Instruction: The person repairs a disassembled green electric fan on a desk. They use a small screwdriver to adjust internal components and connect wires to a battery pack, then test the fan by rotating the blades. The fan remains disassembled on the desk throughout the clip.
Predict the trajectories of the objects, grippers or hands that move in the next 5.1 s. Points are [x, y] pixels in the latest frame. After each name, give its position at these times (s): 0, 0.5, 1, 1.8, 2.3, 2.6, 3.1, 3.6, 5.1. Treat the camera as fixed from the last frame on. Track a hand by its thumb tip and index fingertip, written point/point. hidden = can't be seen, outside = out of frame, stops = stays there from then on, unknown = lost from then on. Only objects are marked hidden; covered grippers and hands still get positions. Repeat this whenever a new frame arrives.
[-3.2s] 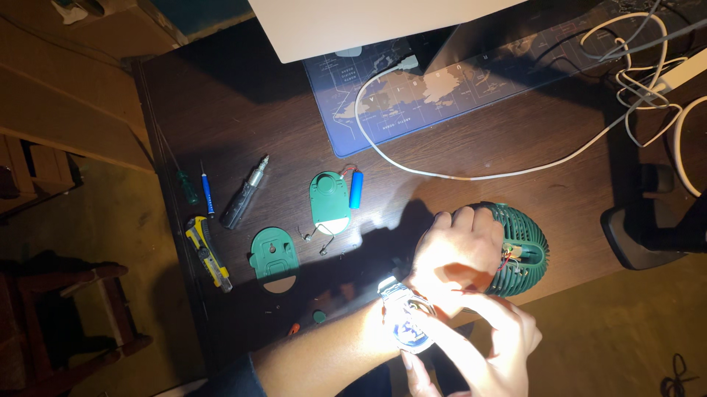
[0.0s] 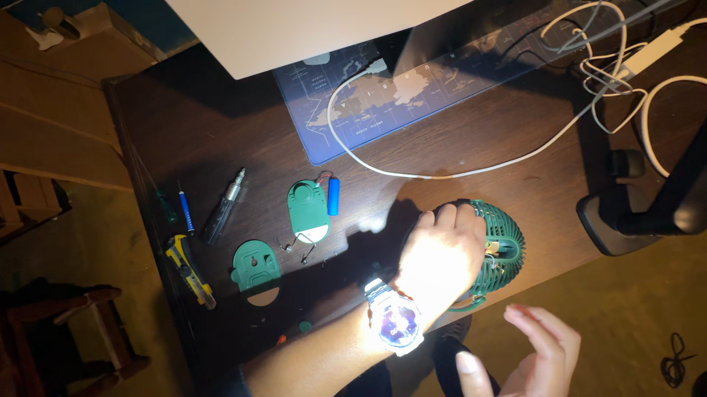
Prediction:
oval circuit board in green cover: hidden [441, 294] [442, 289] [448, 288] [457, 283] stops
right hand: [465, 345]/[516, 315] [494, 324]/[506, 309] [437, 303]/[453, 296] [444, 305]/[441, 291] stops

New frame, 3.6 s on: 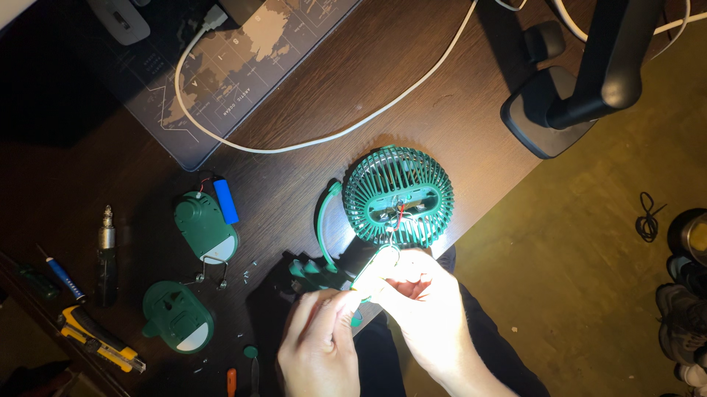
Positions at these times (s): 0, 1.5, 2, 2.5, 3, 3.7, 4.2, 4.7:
oval circuit board in green cover: [376, 271] [377, 269] [376, 265] [367, 270] [366, 254] [362, 262] [373, 264] [380, 265]
small orange-handled screwdriver: [231, 384] [231, 384] [231, 384] [231, 384] [240, 375] [250, 366] [313, 332] [342, 324]
left hand: [350, 302]/[349, 292] [356, 304]/[349, 291] [356, 303]/[353, 292] [338, 296]/[336, 285] [236, 353]/[232, 345] [258, 373]/[244, 354] [308, 355]/[295, 338] [341, 333]/[329, 317]
right hand: [374, 287]/[378, 272] [375, 290]/[375, 271] [370, 300]/[374, 264] [369, 298]/[370, 256] [390, 262]/[382, 233] [387, 272]/[380, 234] [377, 289]/[386, 234] [376, 291]/[386, 242]

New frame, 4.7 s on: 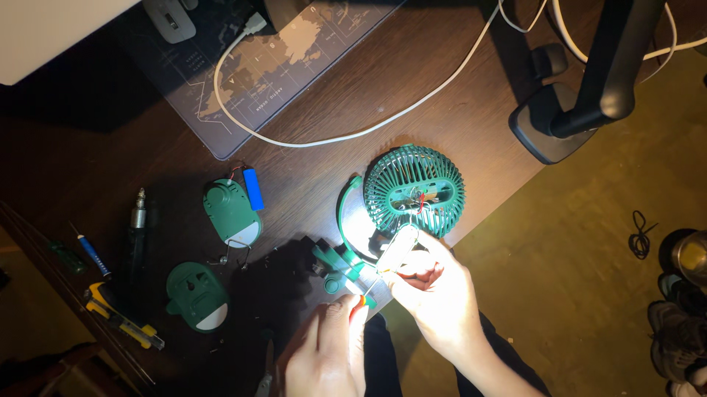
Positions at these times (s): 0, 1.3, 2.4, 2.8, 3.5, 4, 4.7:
left hand: [360, 311]/[349, 296] [364, 308]/[355, 297] [355, 323]/[335, 303] [358, 315]/[352, 293] [364, 301]/[347, 300] [365, 303]/[364, 303] [362, 298]/[353, 296]
right hand: [389, 280]/[400, 236] [388, 283]/[400, 234] [399, 267]/[403, 247] [400, 269]/[405, 248] [403, 268]/[409, 246] [406, 261]/[411, 239] [399, 264]/[403, 244]

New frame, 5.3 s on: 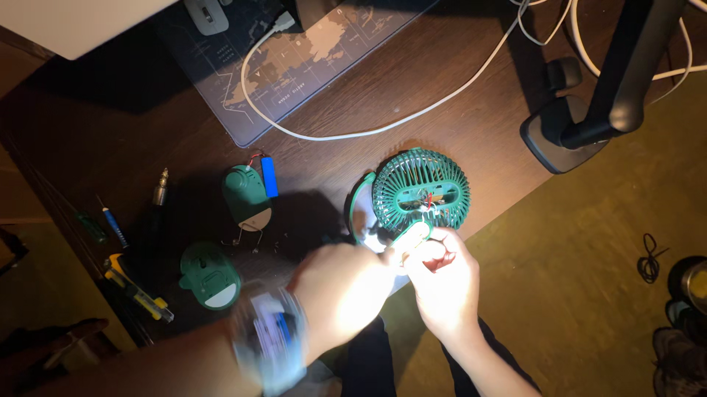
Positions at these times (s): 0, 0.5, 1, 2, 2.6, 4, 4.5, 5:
oval circuit board in green cover: [407, 244] [405, 243] [409, 247] [414, 243] [411, 244] [426, 229] [438, 219] [429, 231]
left hand: [393, 276]/[388, 285] [375, 265]/[380, 276] [366, 257]/[357, 262] [395, 283]/[391, 288] [385, 278]/[385, 275] [343, 345]/[346, 345] [270, 292]/[270, 283] [305, 253]/[305, 251]
right hand: [408, 255]/[414, 237] [406, 256]/[414, 237] [408, 258]/[415, 238] [415, 256]/[421, 236] [412, 255]/[417, 236] [426, 232]/[426, 219] [444, 220]/[440, 214] [433, 236]/[428, 222]

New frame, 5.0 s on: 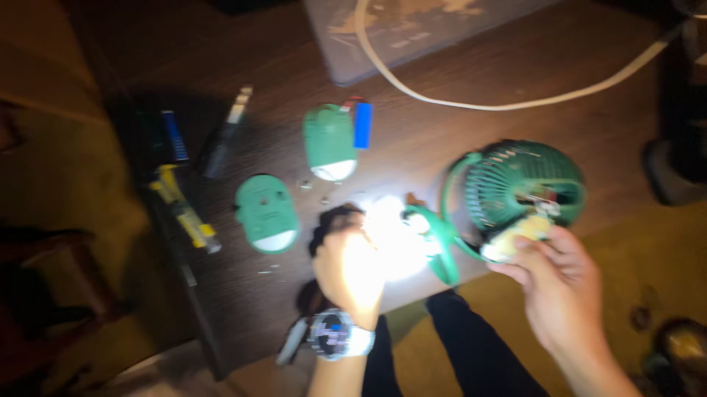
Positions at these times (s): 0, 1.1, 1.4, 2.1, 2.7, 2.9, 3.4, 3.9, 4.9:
oval circuit board in green cover: [516, 238] [496, 251] [492, 256] [507, 255] [510, 255] [511, 254] [507, 254] stops
small orange-handled screwdriver: hidden [349, 243] [431, 240] [494, 231] [494, 234] [496, 234] [477, 232] stops
left hand: [367, 224]/[364, 222] [379, 234]/[374, 230] [468, 232]/[468, 225] [515, 235]/[521, 233] [518, 235]/[519, 231] [519, 233]/[520, 228] [508, 238]/[508, 232] [507, 239]/[507, 233] [527, 239]/[516, 232]
right hand: [520, 245]/[517, 228] [508, 255]/[497, 241] [509, 261]/[496, 243] [504, 259]/[496, 237] [502, 259]/[498, 237] [503, 259]/[500, 237] [507, 257]/[504, 239] [504, 258]/[502, 238] [509, 257]/[492, 244]

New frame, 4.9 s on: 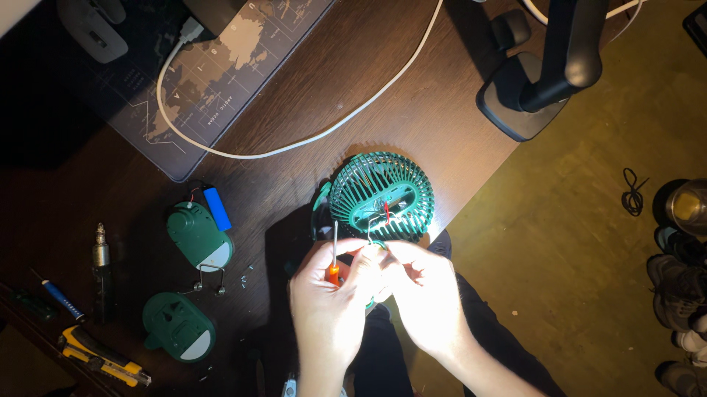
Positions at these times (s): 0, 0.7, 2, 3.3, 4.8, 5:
small orange-handled screwdriver: [334, 271] [337, 268] hidden [331, 257] hidden hidden
left hand: [376, 252]/[371, 247] [378, 252]/[373, 247] [360, 256]/[345, 262] [358, 246]/[351, 248] [353, 272]/[348, 266] [346, 281]/[347, 267]
right hand: [384, 266]/[368, 259] [389, 261]/[375, 259] [372, 270]/[370, 248] [376, 269]/[374, 245] [370, 270]/[366, 253] [372, 272]/[367, 255]

